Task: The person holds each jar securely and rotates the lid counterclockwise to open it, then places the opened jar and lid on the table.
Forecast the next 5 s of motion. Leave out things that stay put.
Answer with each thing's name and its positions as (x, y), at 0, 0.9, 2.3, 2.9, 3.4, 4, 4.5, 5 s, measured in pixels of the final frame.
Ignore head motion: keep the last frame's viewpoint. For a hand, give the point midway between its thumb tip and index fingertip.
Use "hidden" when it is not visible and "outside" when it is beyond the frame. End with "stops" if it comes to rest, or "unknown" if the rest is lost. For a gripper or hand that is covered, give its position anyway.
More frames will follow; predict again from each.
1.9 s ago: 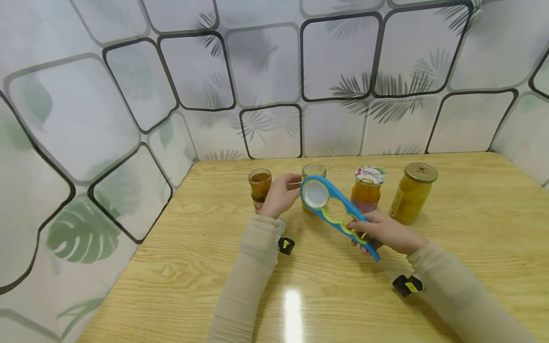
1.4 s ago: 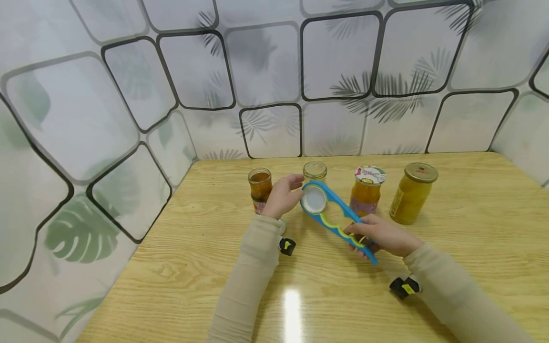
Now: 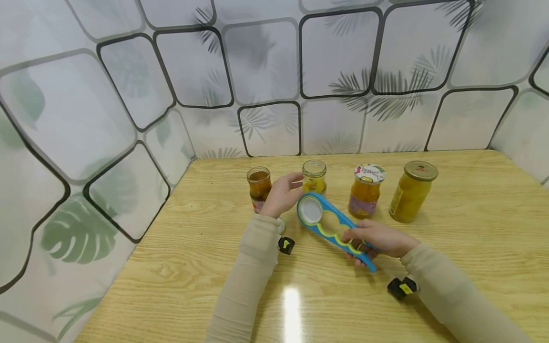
blue and green jar opener: (337, 228) (337, 231) (343, 218) (354, 192) (368, 173) (394, 158) (410, 153) (415, 153)
plain white jar lid: (311, 210) (329, 226) stops
right hand: (342, 241) (342, 243) (349, 229) (360, 208) (374, 190) (394, 175) (404, 170) (407, 172)

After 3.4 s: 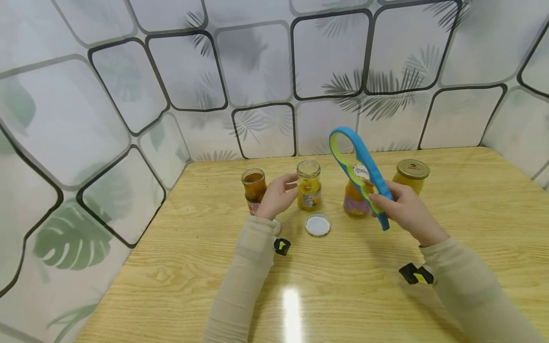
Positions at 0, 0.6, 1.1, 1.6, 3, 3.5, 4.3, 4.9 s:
blue and green jar opener: (361, 172) (385, 157) (401, 152) (406, 152) (398, 155) stops
orange fruit jar with purple label: (357, 195) (357, 195) (357, 195) (357, 195) (357, 195) (363, 196) (356, 207) (356, 206)
white jar lid with colorful print: (360, 171) (360, 171) (360, 171) (360, 171) (360, 171) (364, 174) (358, 185) (359, 185)
left hand: (298, 181) (298, 182) (299, 184) (303, 187) (354, 182) (361, 179) (362, 197) (361, 197)
right hand: (367, 190) (387, 174) (396, 169) (399, 171) (394, 174) stops

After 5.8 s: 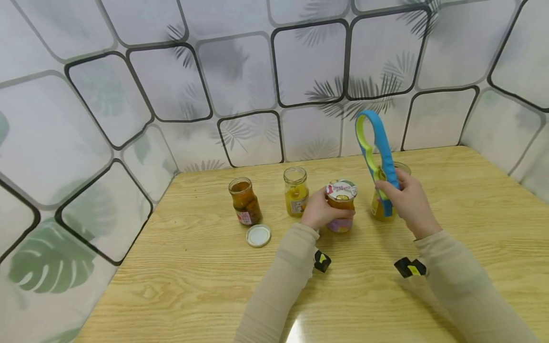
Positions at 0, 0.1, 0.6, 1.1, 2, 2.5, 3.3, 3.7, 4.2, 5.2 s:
blue and green jar opener: (377, 159) (378, 159) (378, 159) (382, 150) (356, 180) (354, 183) stops
orange fruit jar with purple label: (341, 210) (341, 210) (342, 201) (334, 196) (329, 199) (329, 201) stops
white jar lid with colorful print: (341, 190) (341, 190) (341, 176) (334, 171) (329, 171) (330, 172) stops
left hand: (347, 201) (347, 201) (347, 188) (341, 182) (337, 180) (338, 180) (338, 180) (338, 180) stops
right hand: (376, 177) (376, 177) (380, 173) (393, 170) (380, 189) (376, 193) (380, 195) stops

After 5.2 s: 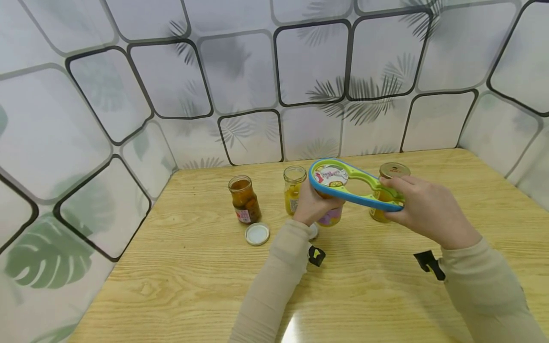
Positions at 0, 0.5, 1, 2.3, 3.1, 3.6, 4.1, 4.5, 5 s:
blue and green jar opener: (355, 185) (356, 185) (358, 186) (360, 188) (364, 189) (368, 191) (371, 192) (374, 193) (376, 192)
orange fruit jar with purple label: (330, 203) (330, 203) (332, 204) (332, 206) (334, 209) (337, 212) (338, 215) stops
white jar lid with colorful print: (331, 175) (331, 175) (333, 177) (334, 179) (336, 181) (340, 184) (342, 187) (344, 188) (346, 184)
left hand: (339, 184) (340, 184) (342, 185) (343, 189) (345, 192) (348, 196) (349, 201) (350, 203) (353, 205)
right hand: (380, 199) (382, 199) (383, 199) (386, 198) (391, 199) (396, 200) (399, 200) stops

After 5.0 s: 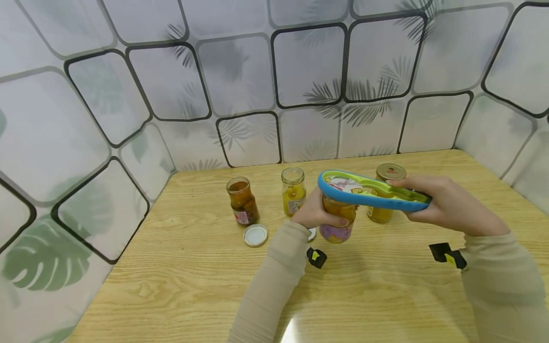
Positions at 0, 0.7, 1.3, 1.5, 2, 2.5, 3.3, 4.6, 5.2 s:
blue and green jar opener: (372, 192) (371, 185) (372, 181) (372, 180) (371, 182) (374, 174) stops
right hand: (397, 198) (395, 203) (399, 207) (400, 206) (398, 204) (398, 201) (396, 192) (394, 188) (394, 188)

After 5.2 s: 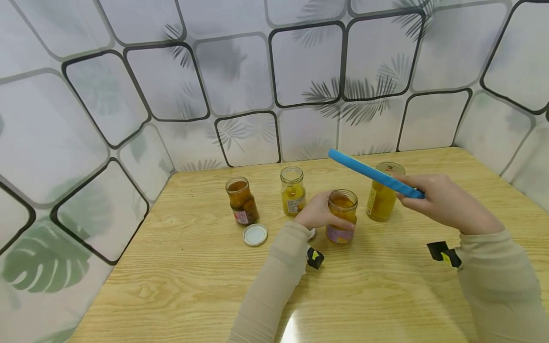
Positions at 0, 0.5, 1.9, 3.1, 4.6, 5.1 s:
blue and green jar opener: (376, 174) (377, 175) (382, 169) (372, 209) (365, 242) (368, 244)
orange fruit jar with purple label: (341, 217) (341, 217) (347, 190) stops
white jar lid with colorful print: hidden hidden hidden (355, 181) (348, 219) (350, 227)
left hand: (352, 212) (350, 212) (345, 185) (317, 205) (315, 209) (318, 210)
right hand: (393, 186) (395, 187) (399, 186) (373, 227) (368, 253) (367, 252)

